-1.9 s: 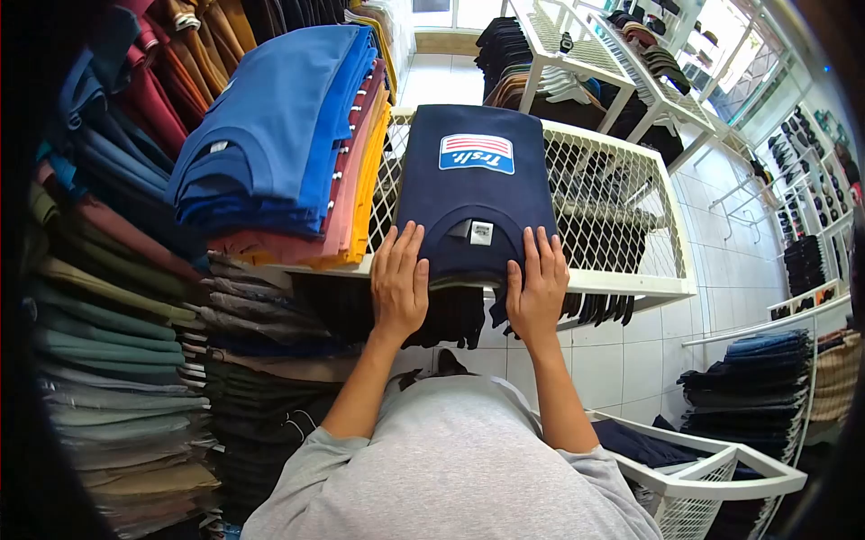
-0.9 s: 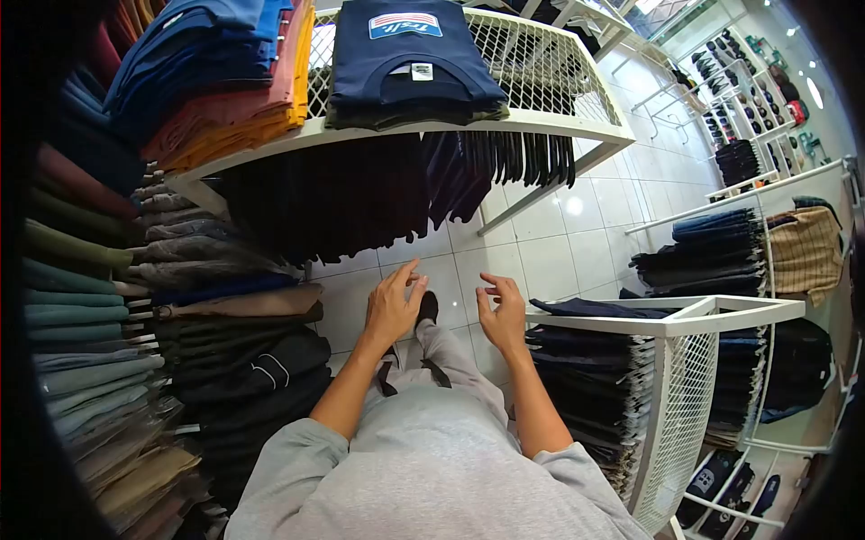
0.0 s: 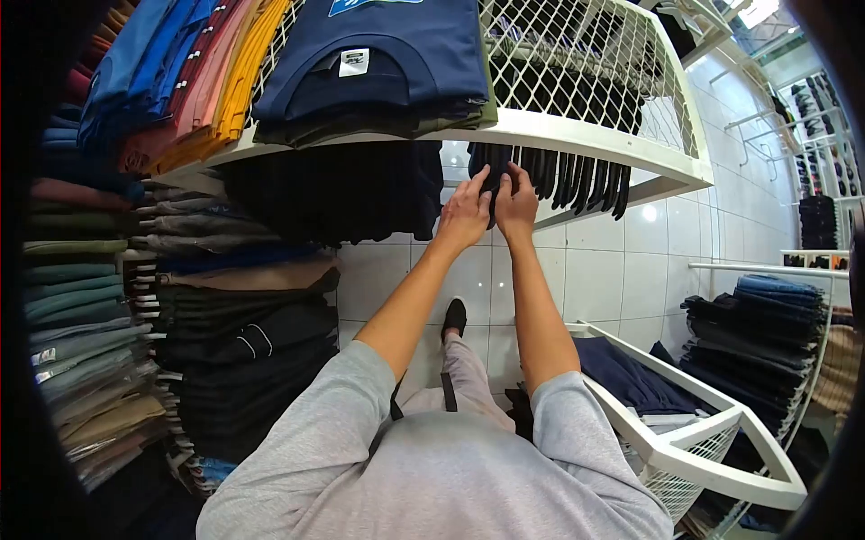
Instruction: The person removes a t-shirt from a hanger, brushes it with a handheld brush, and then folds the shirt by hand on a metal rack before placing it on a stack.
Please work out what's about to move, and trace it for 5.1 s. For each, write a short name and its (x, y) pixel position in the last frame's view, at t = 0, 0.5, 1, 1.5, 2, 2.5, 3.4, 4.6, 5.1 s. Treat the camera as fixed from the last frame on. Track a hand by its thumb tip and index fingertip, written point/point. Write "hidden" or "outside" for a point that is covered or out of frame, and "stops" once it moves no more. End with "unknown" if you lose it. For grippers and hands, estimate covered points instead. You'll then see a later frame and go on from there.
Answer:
navy SWEEPSTAKE t-shirt: (495, 186) (493, 195) (492, 212) (485, 250) (466, 315) (395, 489) outside outside outside
black hanger with metal hook: hidden hidden hidden hidden (476, 212) (444, 477) outside outside outside
left hand: (486, 195)/(485, 167) (484, 200)/(488, 171) (486, 213)/(486, 174) (476, 235)/(483, 198) (435, 329)/(444, 291) (418, 466)/(420, 470) outside outside outside
right hand: (506, 176)/(510, 166) (500, 171)/(505, 163) (500, 187)/(506, 177) (492, 251)/(499, 241) (487, 353)/(495, 342) (475, 536)/(482, 522) outside outside outside

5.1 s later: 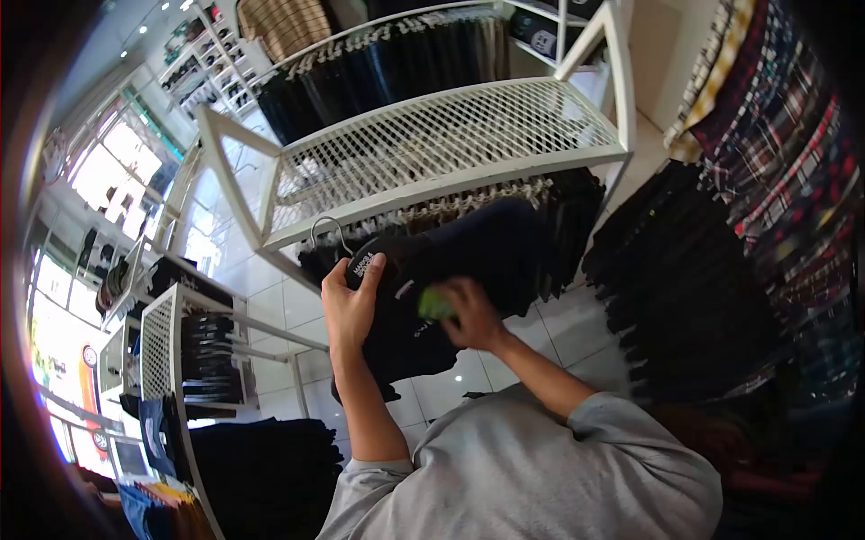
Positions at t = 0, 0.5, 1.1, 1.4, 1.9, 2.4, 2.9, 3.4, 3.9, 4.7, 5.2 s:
navy SWEEPSTAKE t-shirt: (435, 310) (368, 351) (376, 342) (385, 350) (382, 361) (378, 359) (374, 366) (365, 372) (339, 377) (337, 374) (349, 379)
black hanger with metal hook: (365, 265) (290, 327) (318, 313) (316, 318) (315, 332) (314, 343) (328, 367) (357, 390) (365, 387) (363, 395) (374, 399)
green handheld brush: (435, 304) (497, 214) (466, 247) (496, 237) (497, 241) (496, 245) (491, 263) (476, 254) (462, 238) (421, 277) (467, 249)
left hand: (379, 256)/(370, 275) (298, 320)/(298, 341) (329, 307)/(322, 331) (328, 310)/(321, 333) (323, 326)/(315, 348) (326, 338)/(321, 355) (341, 364)/(338, 368) (360, 394)/(354, 363) (363, 393)/(362, 370) (359, 395)/(362, 375) (367, 401)/(373, 381)
right hand: (449, 309)/(453, 277) (475, 225)/(508, 198) (442, 265)/(474, 222) (482, 243)/(509, 216) (481, 250)/(508, 224) (483, 255)/(505, 227) (480, 272)/(498, 245) (466, 262)/(471, 232) (451, 251)/(454, 223) (415, 296)/(405, 267) (457, 262)/(454, 239)

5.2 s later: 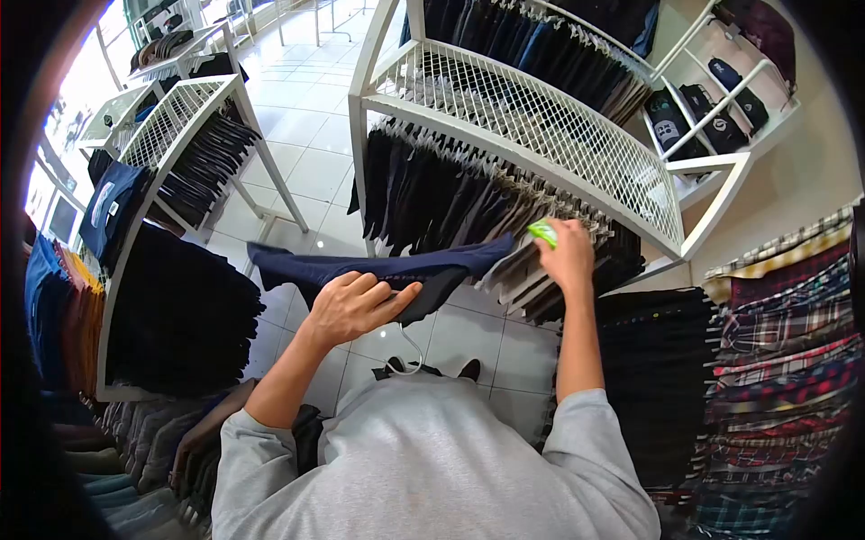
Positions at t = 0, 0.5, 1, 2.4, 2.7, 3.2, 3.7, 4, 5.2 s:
navy SWEEPSTAKE t-shirt: (392, 267) (412, 298) (420, 299) (324, 302) (347, 291) (356, 296) (330, 311) (319, 314) (315, 288)
black hanger with metal hook: (403, 302) (384, 307) (412, 206) (260, 277) (278, 272) (298, 270) (293, 287) (293, 290) (337, 309)
green handheld brush: (543, 234) (533, 250) (477, 274) (378, 232) (468, 225) (461, 226) (442, 230) (384, 244) (459, 211)
left hand: (390, 300)/(421, 284) (378, 302)/(402, 279) (412, 214)/(386, 180) (251, 273)/(270, 295) (266, 269)/(287, 289) (289, 266)/(308, 287) (303, 287)/(300, 305) (303, 297)/(295, 305) (320, 310)/(330, 285)
right hand: (536, 238)/(545, 219) (528, 259)/(537, 235) (454, 313)/(452, 268) (365, 250)/(395, 197) (452, 229)/(487, 208) (447, 232)/(480, 210) (433, 236)/(456, 211) (385, 250)/(402, 211) (451, 216)/(463, 194)

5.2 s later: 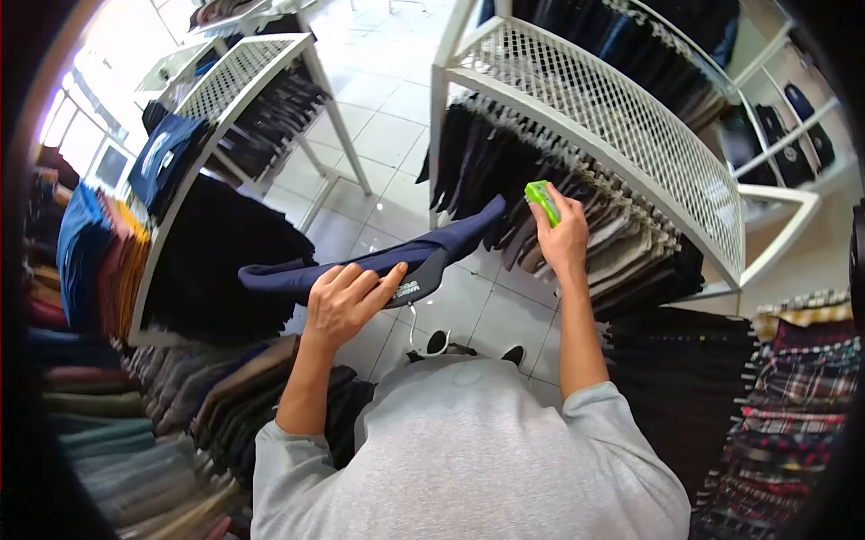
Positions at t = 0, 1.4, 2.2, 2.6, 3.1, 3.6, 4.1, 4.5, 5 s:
navy SWEEPSTAKE t-shirt: (385, 263) (675, 279) (454, 233) (379, 264) (451, 259) (564, 273) (658, 166) (640, 123) (622, 131)
black hanger with metal hook: (407, 288) (650, 250) (442, 168) (382, 181) (491, 188) (612, 189) (696, 101) (659, 62) (638, 71)
green handheld brush: (542, 202) (732, 239) stops
left hand: (387, 286)/(403, 263) (668, 263)/(660, 248) (453, 178)/(438, 172) (390, 193)/(379, 174) (471, 194)/(454, 181) (554, 187)/(546, 159) (608, 65)/(579, 51) (618, 37)/(592, 32) (603, 53)/(582, 50)
right hand: (532, 206)/(547, 185) (730, 242)/(746, 239) (477, 220)/(477, 209) (406, 250)/(411, 214) (541, 216)/(545, 191) (657, 249)/(666, 252) (731, 183)/(741, 187) (692, 103)/(697, 112) (662, 95)/(666, 101)

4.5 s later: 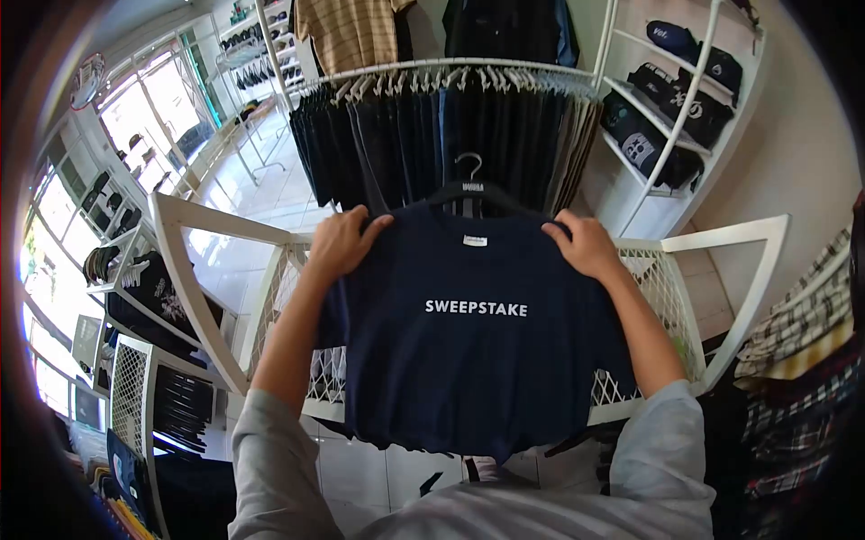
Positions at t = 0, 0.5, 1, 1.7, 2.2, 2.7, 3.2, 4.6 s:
navy SWEEPSTAKE t-shirt: (473, 337) (468, 324) (459, 326) (453, 320) (437, 319) (434, 323) (427, 321) (455, 325)
black hanger with metal hook: (472, 190) (463, 197) (475, 207) (467, 220) (456, 212) (450, 239) (464, 230) hidden
left hand: (387, 217)/(357, 230) (401, 221)/(379, 229) (384, 220)/(376, 234) (387, 212)/(381, 219) (386, 209)/(381, 217) stops
right hand: (546, 226)/(560, 227) (505, 219)/(517, 216) (495, 218)/(498, 203) (516, 202)/(515, 200) (451, 211)/(453, 200) (450, 238)/(444, 229) (465, 222)/(465, 217) (585, 285)/(590, 285)

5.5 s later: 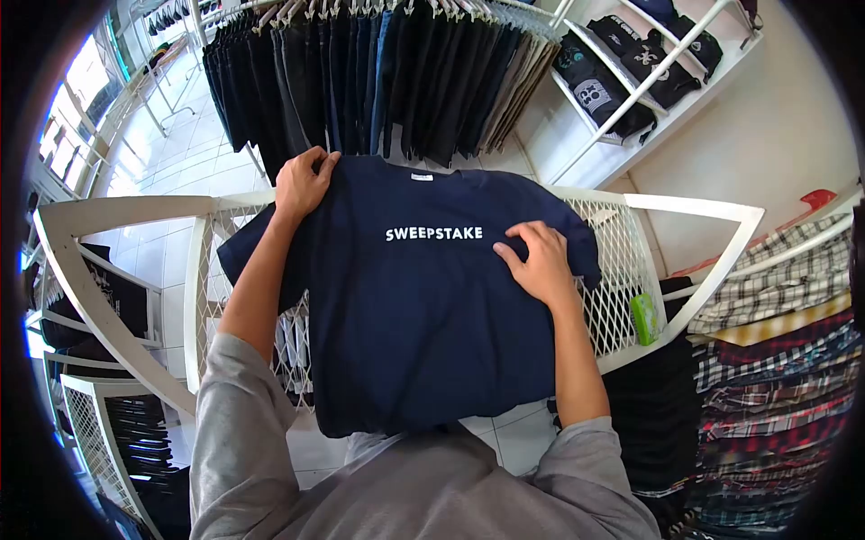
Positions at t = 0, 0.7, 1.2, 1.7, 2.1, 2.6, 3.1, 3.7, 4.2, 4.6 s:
navy SWEEPSTAKE t-shirt: (432, 290) (447, 328) (448, 373) (444, 362) (466, 421) (483, 456) (465, 428) (465, 399) (443, 357) (442, 338)
left hand: (336, 154)/(323, 165) (437, 368)/(394, 374) (418, 413)/(392, 388) (416, 453)/(408, 452) (425, 484)/(428, 471) (483, 515)/(466, 506) (370, 492)/(376, 486) (368, 473)/(369, 443) (342, 391)/(335, 359) (368, 394)/(381, 382)
right hand: (498, 247)/(513, 239) (484, 247)/(501, 248) (504, 316)/(518, 296) (474, 456)/(481, 439) (467, 494)/(472, 481) (506, 501)/(504, 493) (501, 482)/(502, 464) (509, 439)/(504, 422) (502, 366)/(521, 334) (425, 411)/(407, 404)

